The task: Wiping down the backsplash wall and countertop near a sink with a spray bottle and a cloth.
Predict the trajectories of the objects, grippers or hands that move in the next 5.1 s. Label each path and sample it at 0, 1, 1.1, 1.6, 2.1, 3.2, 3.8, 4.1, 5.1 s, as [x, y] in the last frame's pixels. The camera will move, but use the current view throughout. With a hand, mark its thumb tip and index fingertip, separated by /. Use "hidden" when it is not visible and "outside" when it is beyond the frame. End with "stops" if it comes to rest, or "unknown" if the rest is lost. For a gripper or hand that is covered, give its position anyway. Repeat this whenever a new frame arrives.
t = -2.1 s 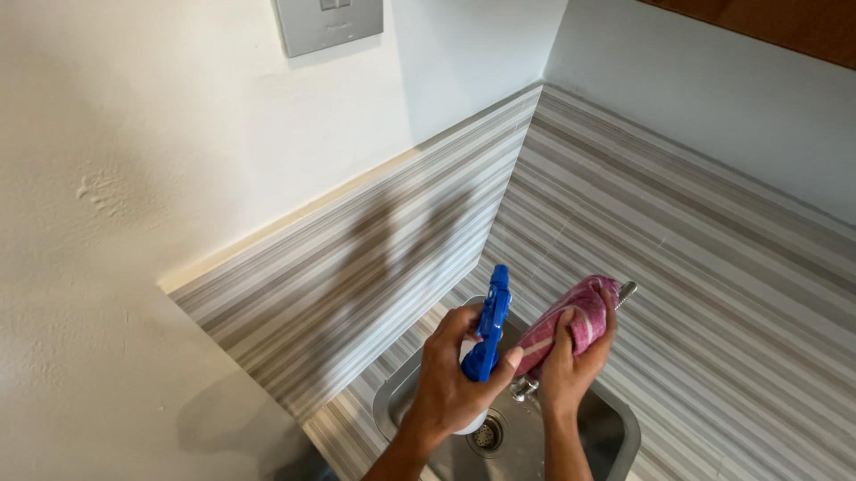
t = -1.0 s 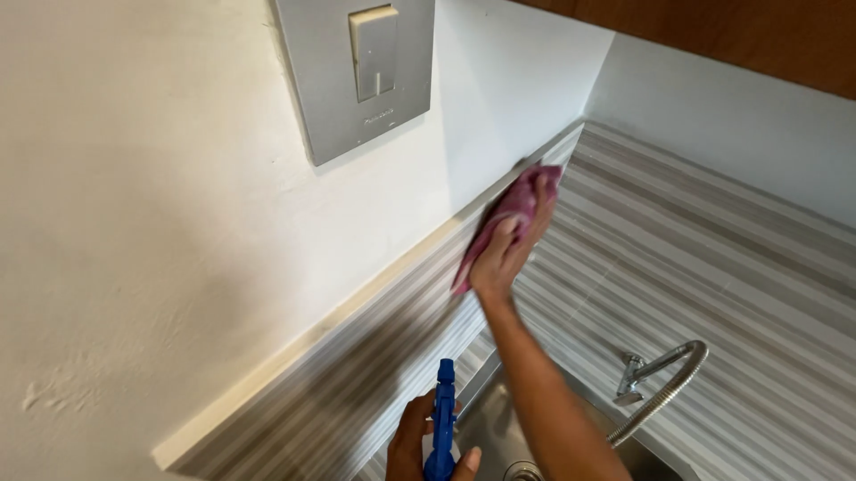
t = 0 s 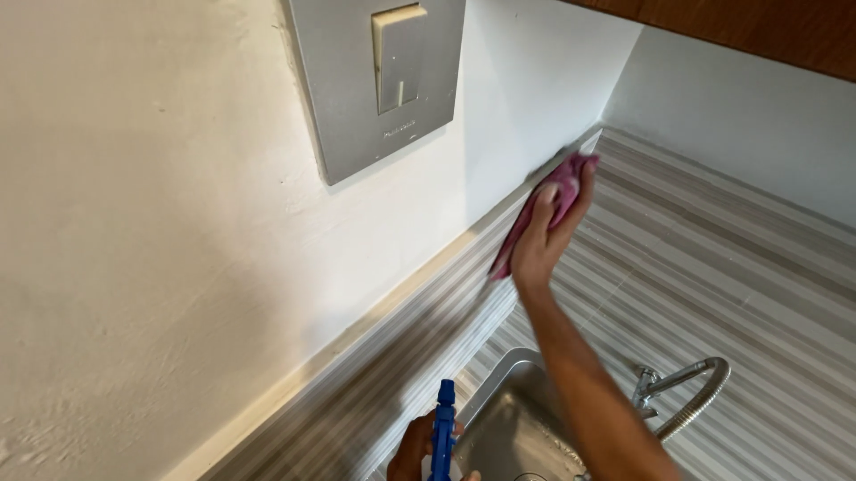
white spray bottle with blue trigger: [441, 458] [444, 457] [443, 457] [453, 477] hidden outside outside outside outside
pink striped cloth: [546, 210] [543, 234] [552, 229] [530, 258] [520, 274] outside outside outside [480, 280]
left hand: [442, 428]/[447, 416] [448, 425]/[457, 429] [444, 422]/[456, 430] [453, 432]/[464, 441] unknown
right hand: [550, 197]/[590, 172] [540, 221]/[577, 195] [555, 211]/[592, 194] [541, 239]/[563, 230] [534, 253]/[541, 247] [629, 474]/[630, 449] outside outside [477, 267]/[508, 254]

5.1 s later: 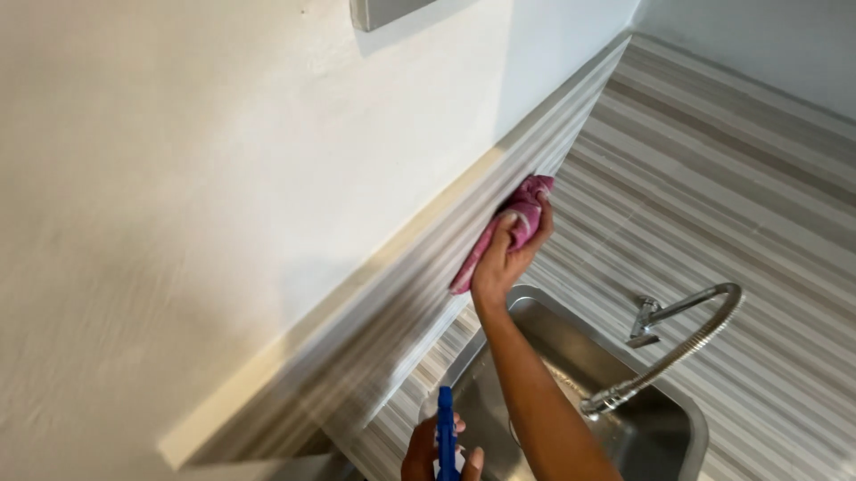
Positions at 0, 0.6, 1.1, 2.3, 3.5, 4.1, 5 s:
white spray bottle with blue trigger: [447, 461] [441, 425] [435, 386] [464, 357] [446, 375] [405, 408] outside
pink striped cloth: [508, 227] [505, 206] [522, 215] [532, 239] [497, 279] [467, 304] [390, 392]
left hand: [475, 445]/[450, 417] [446, 406]/[457, 415] [437, 393]/[439, 386] [492, 349]/[476, 310] [476, 366]/[457, 331] [433, 395]/[416, 359] outside/[409, 449]
right hand: [506, 212]/[542, 197] [519, 200]/[533, 181] [532, 205]/[553, 194] [538, 223]/[559, 223] [508, 263]/[521, 264] [478, 285]/[497, 285] [398, 378]/[406, 363]

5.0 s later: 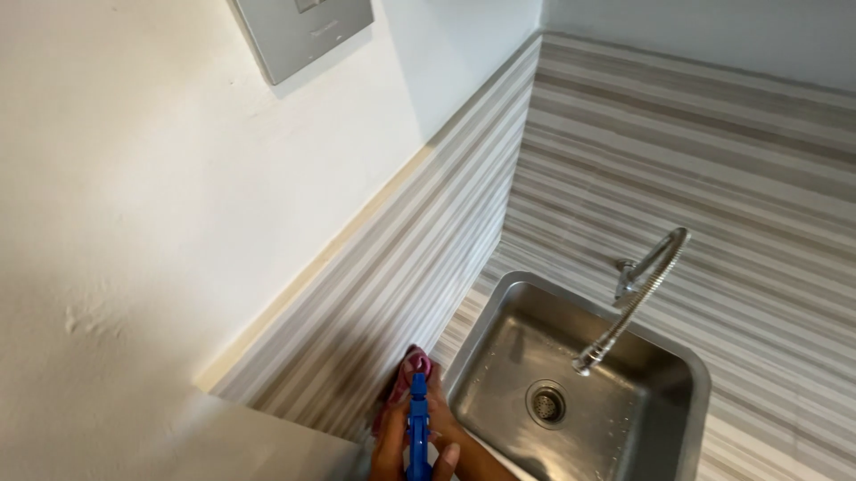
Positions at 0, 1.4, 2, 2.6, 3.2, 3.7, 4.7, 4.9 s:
white spray bottle with blue trigger: [419, 454] [502, 322] [526, 294] [507, 269] [518, 295] [520, 280] [500, 305] [496, 300]
pink striped cloth: [407, 375] [621, 240] [602, 85] [567, 109] [586, 188] [575, 181] [536, 224] [530, 238]
left hand: [449, 445]/[419, 397] [533, 304]/[521, 291] [544, 268]/[523, 250] [533, 250]/[508, 234] [541, 281]/[519, 266] [539, 262]/[518, 247] [516, 288]/[495, 275] [513, 280]/[491, 271]
right hand: [411, 360]/[418, 350] [604, 233]/[653, 202] [583, 112]/[556, 90] [579, 137]/[553, 124] [641, 207]/[616, 198] [602, 221]/[579, 218] [543, 244]/[524, 245] [539, 257]/[521, 258]

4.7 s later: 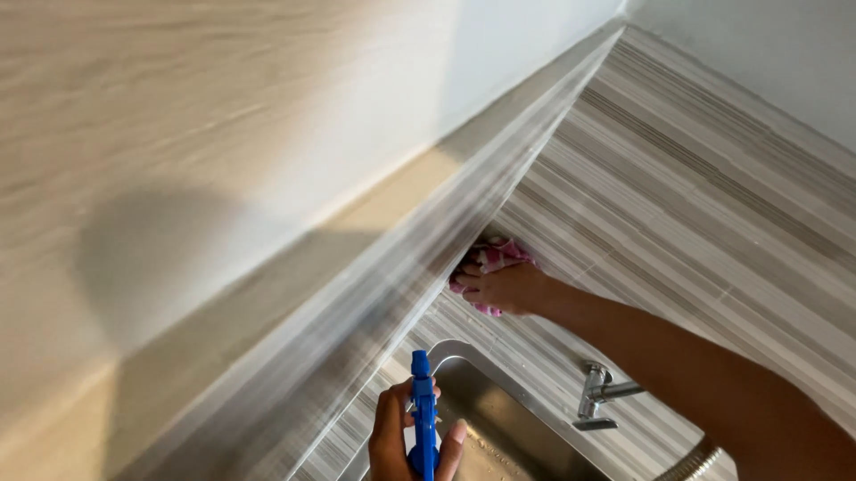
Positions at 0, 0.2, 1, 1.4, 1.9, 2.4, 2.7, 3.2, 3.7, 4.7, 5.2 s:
white spray bottle with blue trigger: [423, 452] [419, 437] [492, 477] outside outside outside outside outside outside [346, 461] [322, 464]
pink striped cloth: [492, 270] [476, 278] [654, 260] [847, 393] outside [831, 279] [628, 315] [560, 288] [621, 200] [546, 377] [459, 311]
left hand: [457, 426]/[427, 383] [455, 407]/[422, 370] [536, 452]/[497, 397] outside/[677, 480] outside outside/[643, 474] outside/[556, 453] outside/[470, 441] outside/[404, 442] [365, 442]/[369, 450] [343, 444]/[353, 451]
right hand: [493, 302]/[467, 292] [480, 309]/[456, 301] [636, 309]/[606, 289] [793, 392]/[825, 366] outside [749, 284]/[778, 243] [611, 309]/[587, 285] [541, 322]/[519, 307] [579, 208]/[588, 165] [526, 372]/[582, 381] [482, 316]/[484, 313]

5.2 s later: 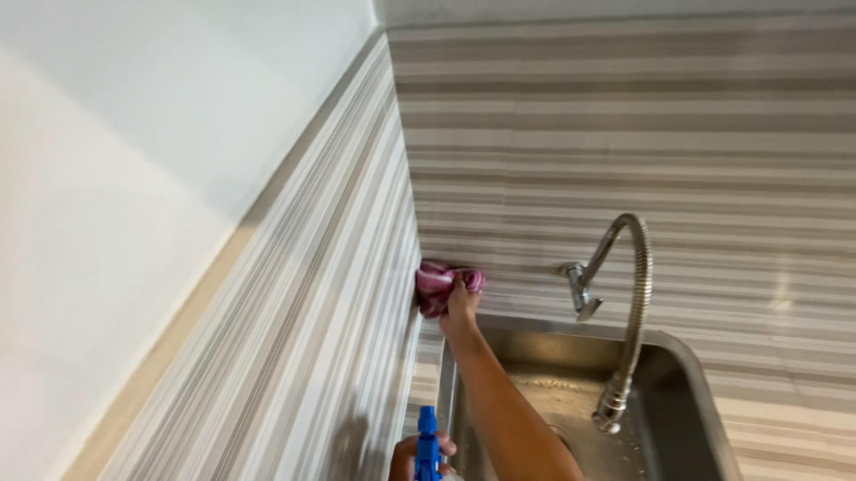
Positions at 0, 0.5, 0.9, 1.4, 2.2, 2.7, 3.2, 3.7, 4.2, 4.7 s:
white spray bottle with blue trigger: [427, 462] outside outside outside outside outside [853, 377] outside outside [789, 337]
pink striped cloth: [445, 286] [546, 416] [793, 438] [770, 424] [762, 406] [701, 391] [706, 413] [738, 362] [583, 261] [528, 133]
left hand: [430, 436]/[443, 439] outside/[567, 479] outside outside outside [765, 397]/[697, 345] [723, 401]/[706, 373] [732, 354]/[686, 322] [587, 264]/[540, 235] [548, 125]/[503, 106]
right hand: [460, 276]/[463, 274] [555, 427]/[544, 412] [823, 424]/[797, 412] [755, 399]/[768, 370] outside/[844, 468] outside [830, 358]/[817, 332] outside [849, 321]/[846, 286] [767, 320]/[780, 270]

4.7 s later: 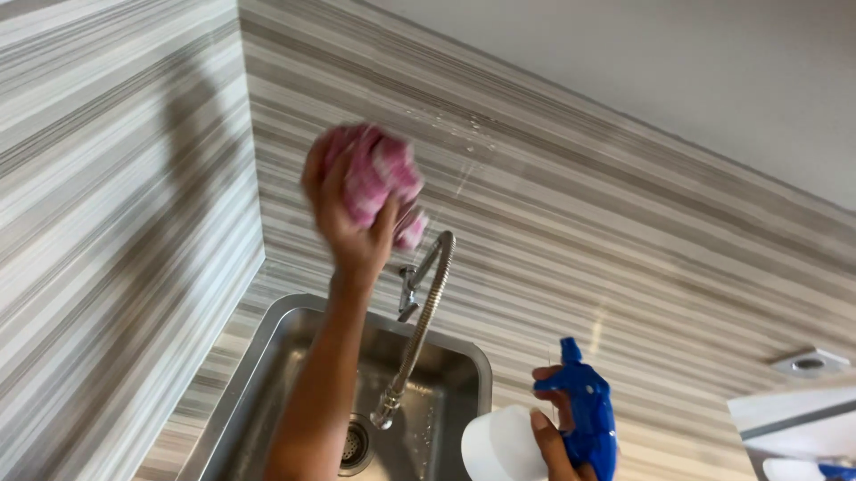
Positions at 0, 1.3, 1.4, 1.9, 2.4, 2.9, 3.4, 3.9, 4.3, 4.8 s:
white spray bottle with blue trigger: [546, 436] [573, 398] [584, 400] [564, 409] [558, 409] [552, 407] [546, 410] stops
pink striped cloth: [373, 180] [439, 156] [459, 148] [476, 139] [484, 190] [451, 214] [416, 230] [421, 246] [397, 249] [375, 264]
left hand: [399, 178]/[349, 145] [462, 156]/[456, 126] [482, 145]/[476, 111] [495, 150]/[504, 116] [501, 190]/[521, 176] [476, 220]/[498, 207] [448, 240]/[460, 226] [449, 263]/[450, 239] [424, 262]/[422, 241] [394, 272]/[394, 255]
right hand: [536, 415]/[558, 372] [564, 386]/[573, 354] [569, 386]/[578, 359] [555, 392]/[558, 366] [546, 389]/[550, 365] [542, 391]/[546, 364] [534, 394]/[540, 362] stops

